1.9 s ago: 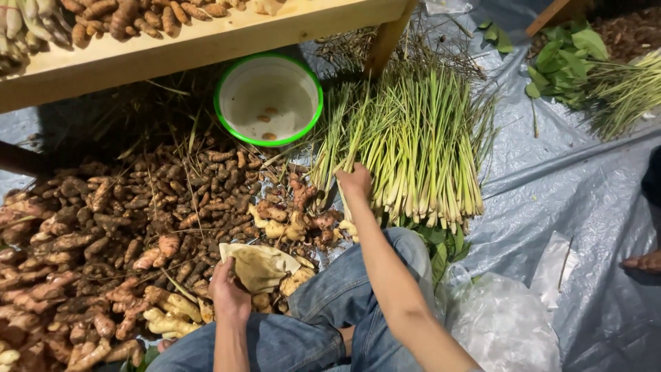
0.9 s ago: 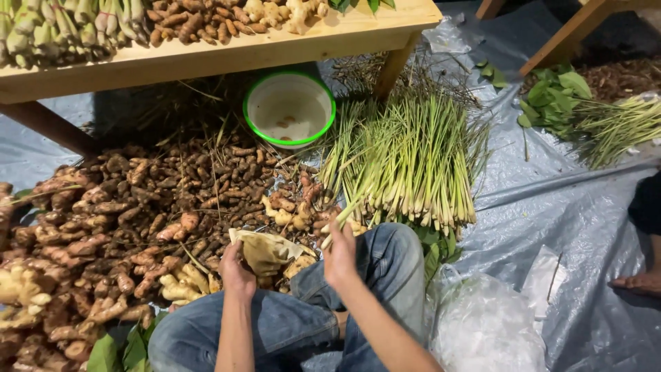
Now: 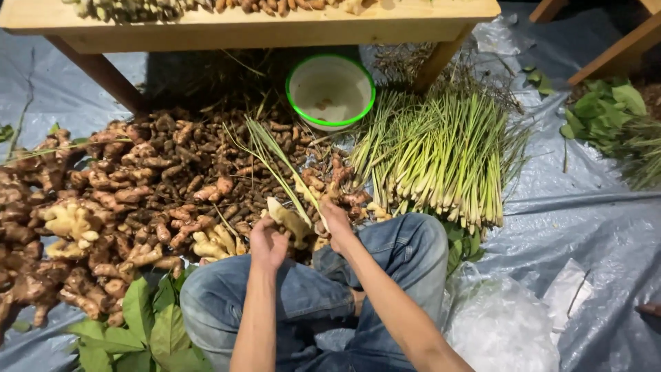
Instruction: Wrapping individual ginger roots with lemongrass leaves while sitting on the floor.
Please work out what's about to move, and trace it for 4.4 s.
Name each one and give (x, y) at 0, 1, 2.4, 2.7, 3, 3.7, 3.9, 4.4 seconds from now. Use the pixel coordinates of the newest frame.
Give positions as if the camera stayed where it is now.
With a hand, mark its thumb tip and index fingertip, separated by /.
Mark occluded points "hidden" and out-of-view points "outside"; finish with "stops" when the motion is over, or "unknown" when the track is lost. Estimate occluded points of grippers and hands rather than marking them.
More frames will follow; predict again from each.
beige cloth rag: (288, 221) (283, 216) (299, 232) (303, 233) (303, 234) (280, 212) (275, 215) (280, 213)
thick green lemongrass stalk: (286, 165) (248, 180) (289, 154) (290, 140) (312, 132) (233, 184) stops
left hand: (272, 217)/(272, 212) (285, 210)/(282, 205) (289, 210)/(295, 209) (296, 215)/(300, 212) (296, 221)/(300, 222) (277, 210)/(278, 206) (272, 208)/(275, 206) (269, 207)/(270, 203)
right hand: (325, 202)/(317, 205) (300, 228)/(300, 216) (298, 197)/(294, 191) (292, 190)/(289, 192) (305, 176)/(303, 180) (281, 221)/(283, 214) (284, 230)/(285, 229) (295, 226)/(291, 227)

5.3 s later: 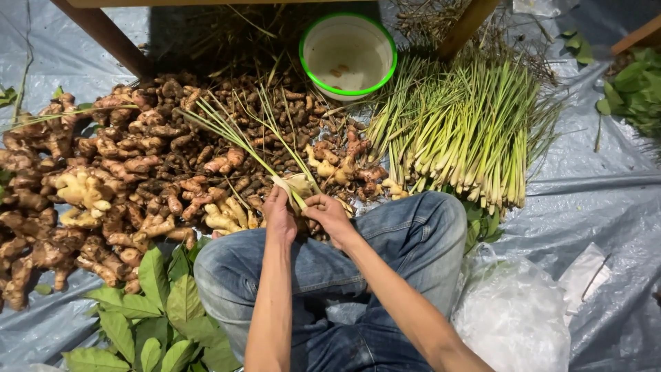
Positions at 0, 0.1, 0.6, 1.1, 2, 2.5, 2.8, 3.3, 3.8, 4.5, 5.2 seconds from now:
beige cloth rag: (292, 188) (292, 188) (292, 187) (295, 192) (265, 188) (303, 189) (309, 190) (312, 190) (314, 183) (342, 181) (352, 184)
thick green lemongrass stalk: (253, 155) (254, 156) (257, 156) (258, 153) (261, 189) (259, 153) (274, 137) (275, 136) (277, 126) (279, 122) (314, 110)
left hand: (282, 181)/(285, 177) (282, 183)/(283, 178) (282, 184)/(284, 180) (288, 186)/(292, 182) (245, 180)/(243, 178) (297, 186)/(303, 184) (304, 187)/(307, 185) (307, 188)/(307, 186) (309, 185)/(313, 181) (339, 173)/(348, 168) (342, 185)/(346, 181)
right hand: (304, 210)/(304, 203) (305, 211)/(305, 202) (305, 212)/(307, 200) (296, 209)/(300, 205) (336, 211)/(333, 202) (322, 201)/(322, 195) (310, 202)/(313, 196) (313, 202)/(317, 196) (316, 193)/(320, 188) (358, 200)/(350, 197) (376, 198)/(368, 195)

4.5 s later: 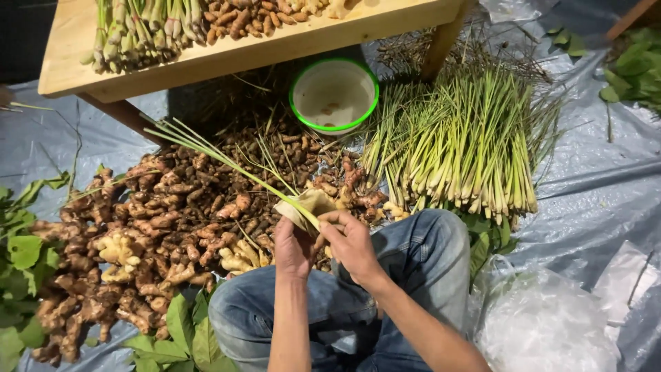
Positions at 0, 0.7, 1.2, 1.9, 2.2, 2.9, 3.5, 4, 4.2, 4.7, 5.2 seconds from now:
beige cloth rag: (304, 209) (324, 209) (327, 217) (327, 222) (320, 225) (281, 225) (254, 224) (229, 227) (219, 228) (197, 236) (259, 220)
thick green lemongrass stalk: (240, 168) (273, 152) (268, 175) (264, 169) (253, 182) (242, 213) (252, 232) (268, 235) (276, 233) (299, 223) (310, 142)
left hand: (298, 202)/(308, 196) (314, 212)/(318, 208) (315, 220)/(324, 216) (322, 232)/(325, 221) (310, 230)/(316, 219) (256, 220)/(259, 218) (235, 221)/(235, 218) (198, 230)/(205, 227) (192, 231)/(196, 230) (172, 240)/(173, 235) (243, 219)/(256, 205)
right hand: (322, 224)/(318, 221) (340, 219)/(335, 218) (347, 231)/(338, 233) (330, 236)/(330, 229) (326, 246)/(327, 237) (327, 262)/(330, 253) (345, 260)/(341, 251) (365, 233)/(363, 232) (372, 226)/(370, 225) (400, 212)/(396, 212) (377, 204)/(378, 206)

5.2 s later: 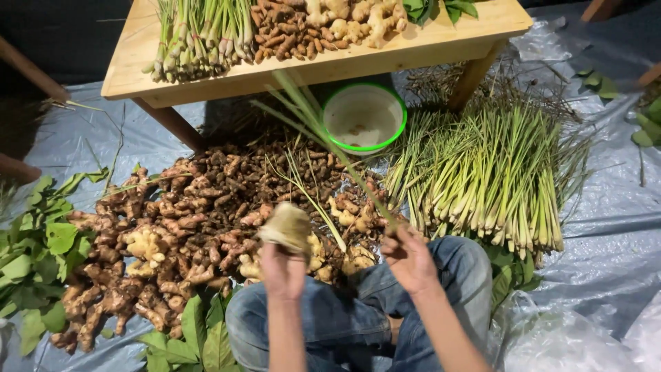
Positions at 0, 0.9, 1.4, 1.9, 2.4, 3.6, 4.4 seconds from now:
beige cloth rag: (286, 227) (342, 230) (331, 234) (291, 228) (271, 230) (244, 170) (200, 51)
thick green lemongrass stalk: (341, 157) (281, 184) (279, 209) (271, 224) (302, 234) (315, 77) outside
left hand: (271, 224)/(285, 212) (328, 232)/(335, 223) (305, 224)/(318, 221) (266, 222)/(269, 204) (247, 226)/(248, 223) (219, 163)/(224, 142) (174, 45)/(172, 34)
right hand: (401, 223)/(402, 225) (342, 244)/(342, 236) (343, 251)/(344, 250) (366, 255)/(362, 247) (398, 247)/(395, 238) (327, 156)/(329, 143) (223, 30)/(214, 17)

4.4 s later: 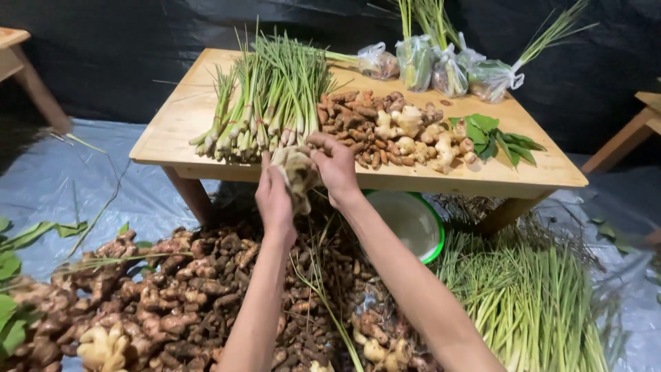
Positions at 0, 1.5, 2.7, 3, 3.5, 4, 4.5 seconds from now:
beige cloth rag: (295, 174) (312, 330) (353, 355) (358, 356) (355, 359) (358, 360) (353, 354)
thin pale lemongrass stalk: (329, 307) (331, 317) (335, 306) (356, 301) (338, 296) (342, 297) (332, 309)
left hand: (276, 167)/(268, 150) (308, 329)/(315, 333) (355, 357)/(352, 349) (363, 360)/(360, 359) (362, 361)/(359, 351) (369, 367)/(367, 359) (347, 347)/(347, 346)
right hand: (312, 150)/(307, 136) outside outside/(373, 363) outside/(374, 360) outside/(375, 368) outside/(372, 369) outside

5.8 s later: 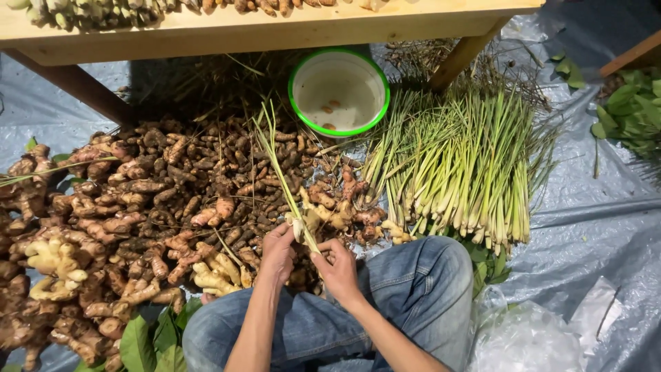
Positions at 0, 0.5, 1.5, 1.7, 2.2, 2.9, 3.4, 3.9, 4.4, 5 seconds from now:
beige cloth rag: (301, 224) (291, 222) (267, 220) (263, 218) (252, 221) (303, 234) (298, 231) (299, 228) (294, 228) (289, 229)
thin pale lemongrass stalk: (283, 182) (279, 205) (309, 218) (319, 213) (378, 182) (284, 187) (272, 187) (268, 188) (275, 197) (270, 211)
left hand: (301, 222)/(299, 220) (282, 221)/(287, 217) (255, 219)/(258, 213) (252, 219)/(254, 214) (239, 221)/(238, 217) (299, 231)/(304, 228) (298, 237)/(303, 228) (295, 238)/(301, 232) (293, 233)/(297, 224) (286, 227)/(287, 221)
right hand: (313, 256)/(316, 249) (320, 274)/(323, 269) (378, 250)/(378, 239) (391, 243)/(390, 233) (442, 229)/(441, 221) (336, 238)/(335, 230) (310, 255)/(308, 249) (306, 247)/(304, 242) (315, 258)/(311, 254) (312, 267)/(305, 265)

